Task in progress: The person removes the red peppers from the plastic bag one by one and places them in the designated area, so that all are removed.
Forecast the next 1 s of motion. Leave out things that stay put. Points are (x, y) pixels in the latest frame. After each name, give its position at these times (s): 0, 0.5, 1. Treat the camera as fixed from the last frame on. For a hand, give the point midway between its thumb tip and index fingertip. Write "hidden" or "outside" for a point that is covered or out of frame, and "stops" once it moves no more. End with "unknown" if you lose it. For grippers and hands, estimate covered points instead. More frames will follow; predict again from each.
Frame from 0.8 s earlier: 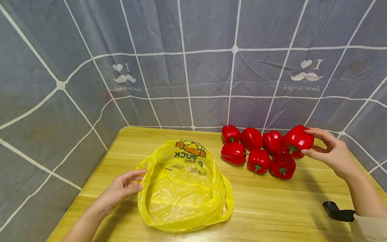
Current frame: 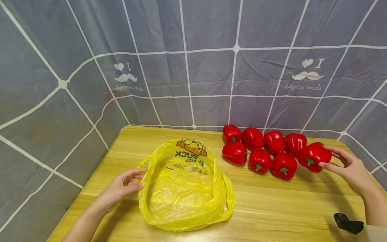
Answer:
red bell pepper: (314, 157) (314, 169) hidden
right hand: (320, 155) (318, 164) unknown

